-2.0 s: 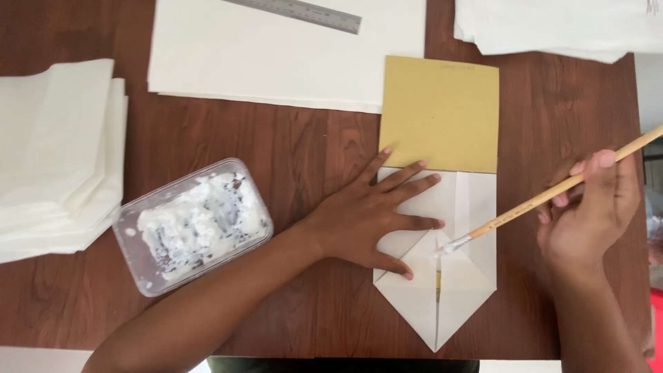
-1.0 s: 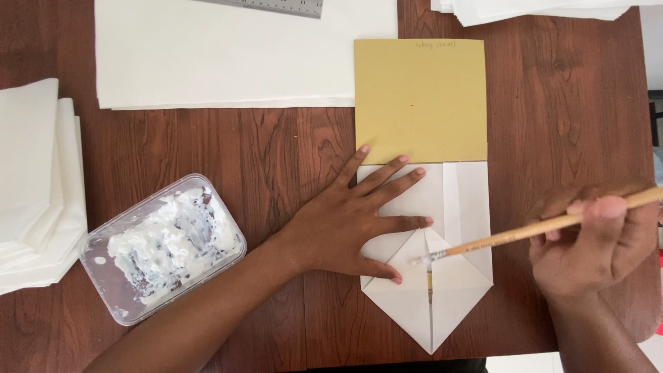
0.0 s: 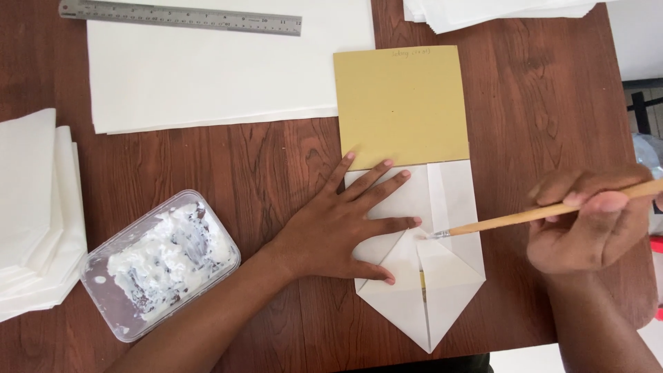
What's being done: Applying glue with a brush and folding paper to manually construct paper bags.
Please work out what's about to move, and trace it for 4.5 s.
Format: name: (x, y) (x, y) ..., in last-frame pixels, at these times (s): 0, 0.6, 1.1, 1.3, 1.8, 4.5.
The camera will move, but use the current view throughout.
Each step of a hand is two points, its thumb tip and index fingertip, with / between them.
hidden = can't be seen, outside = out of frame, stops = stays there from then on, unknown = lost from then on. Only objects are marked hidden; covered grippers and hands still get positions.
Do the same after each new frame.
wooden-handled glue brush: (544, 211) (558, 164) (578, 182) (580, 144) (574, 195) (337, 151)
left hand: (396, 283)/(421, 222) (397, 282)/(423, 223) (398, 283)/(423, 224) (398, 282)/(423, 224) (399, 283)/(423, 224) (414, 263)/(430, 214)
right hand: (612, 191)/(578, 199) (593, 138)/(560, 157) (614, 163)/(581, 181) (587, 136)/(555, 160) (597, 184)/(558, 196) (371, 120)/(364, 121)

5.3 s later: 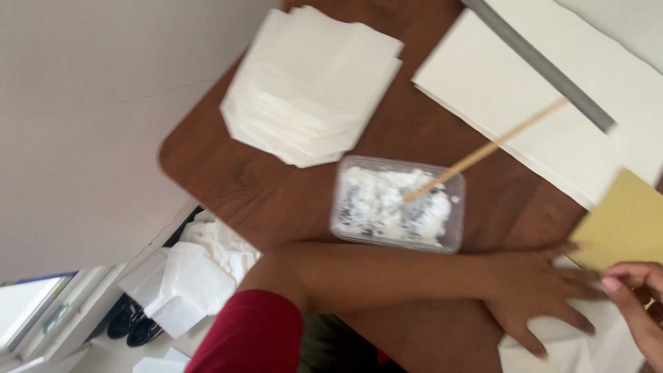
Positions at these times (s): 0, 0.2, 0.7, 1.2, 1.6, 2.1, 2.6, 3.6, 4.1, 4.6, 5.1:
partly folded white paper bag: (590, 342) (590, 342) (599, 366) (604, 362) (599, 359) (602, 360) (597, 352) (608, 353) stops
left hand: (542, 360)/(595, 335) (541, 355)/(594, 333) (590, 370)/(601, 341) (591, 345)/(596, 349) (614, 354)/(608, 347) (620, 356)/(610, 351) (571, 349)/(579, 345) (571, 356)/(574, 346) (568, 353)/(567, 346) (574, 354)/(572, 347) (569, 347)/(572, 346)
right hand: (606, 281)/(606, 276) (602, 366)/(611, 363) outside/(607, 372) outside/(607, 366) outside outside (601, 372)/outside outside outside outside outside

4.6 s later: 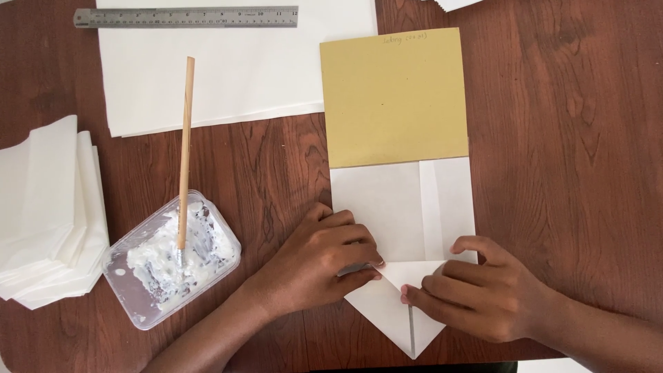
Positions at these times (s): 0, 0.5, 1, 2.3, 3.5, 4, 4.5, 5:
left hand: (382, 271)/(376, 266) (376, 267)/(374, 266) (369, 269)/(375, 265) (367, 270)/(368, 272) (406, 293)/(367, 265) (384, 267)/(364, 265) stops
right hand: (409, 289)/(419, 293) (408, 292)/(421, 303) (407, 293)/(428, 306) (414, 329)/(408, 297) (435, 266)/(420, 197) (426, 269)/(419, 193) (397, 294)/(398, 201) (398, 300)/(394, 206)

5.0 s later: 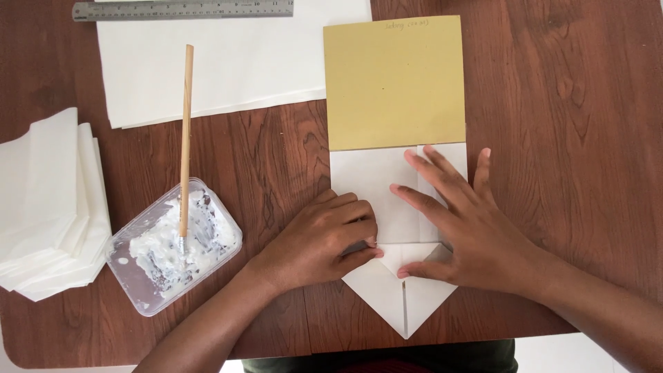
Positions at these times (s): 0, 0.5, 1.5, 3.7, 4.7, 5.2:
wooden-handled glue brush: (185, 150) (185, 150) (185, 150) (374, 204) (258, 245) (287, 227)
left hand: (384, 246)/(363, 244) (385, 250)/(364, 246) (363, 249)/(379, 246) (375, 200)/(386, 185) (300, 181)/(305, 185) (340, 223)/(345, 207)
right hand: (397, 278)/(392, 187) (407, 268)/(396, 189) (429, 252)/(430, 153) (403, 200)/(401, 197) (252, 255)/(255, 249) (292, 243)/(284, 223)

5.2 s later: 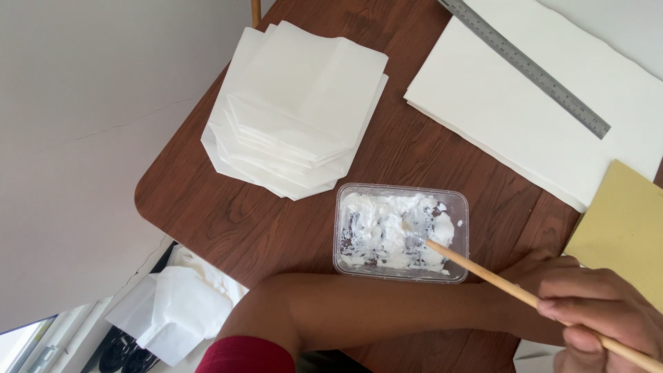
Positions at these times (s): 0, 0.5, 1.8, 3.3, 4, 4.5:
wooden-handled glue brush: (534, 300) (512, 308) outside outside outside outside
left hand: (593, 335)/(554, 310) (522, 308)/(515, 300) (566, 368)/(599, 368) outside stops
right hand: (579, 332)/(550, 300) (568, 353)/(564, 332) outside outside outside outside

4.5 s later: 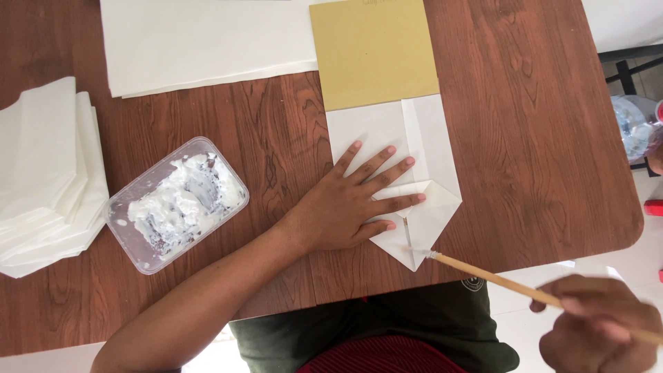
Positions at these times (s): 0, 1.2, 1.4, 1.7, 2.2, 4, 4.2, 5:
wooden-handled glue brush: (539, 296) (510, 320) (532, 326) (529, 313) (538, 304) (425, 205) (328, 181) (221, 132)
left hand: (396, 225)/(425, 196) (396, 224)/(424, 194) (396, 224)/(425, 194) (396, 226)/(425, 194) (396, 225)/(425, 194) (400, 251)/(407, 217) (404, 254)/(407, 231) (417, 245)/(435, 223)
right hand: (579, 304)/(593, 312) (534, 342)/(548, 341) (578, 331)/(561, 336) (595, 348)/(548, 318) (599, 319)/(564, 320) (517, 220)/(510, 221) (401, 153)/(384, 151) (237, 122)/(243, 116)

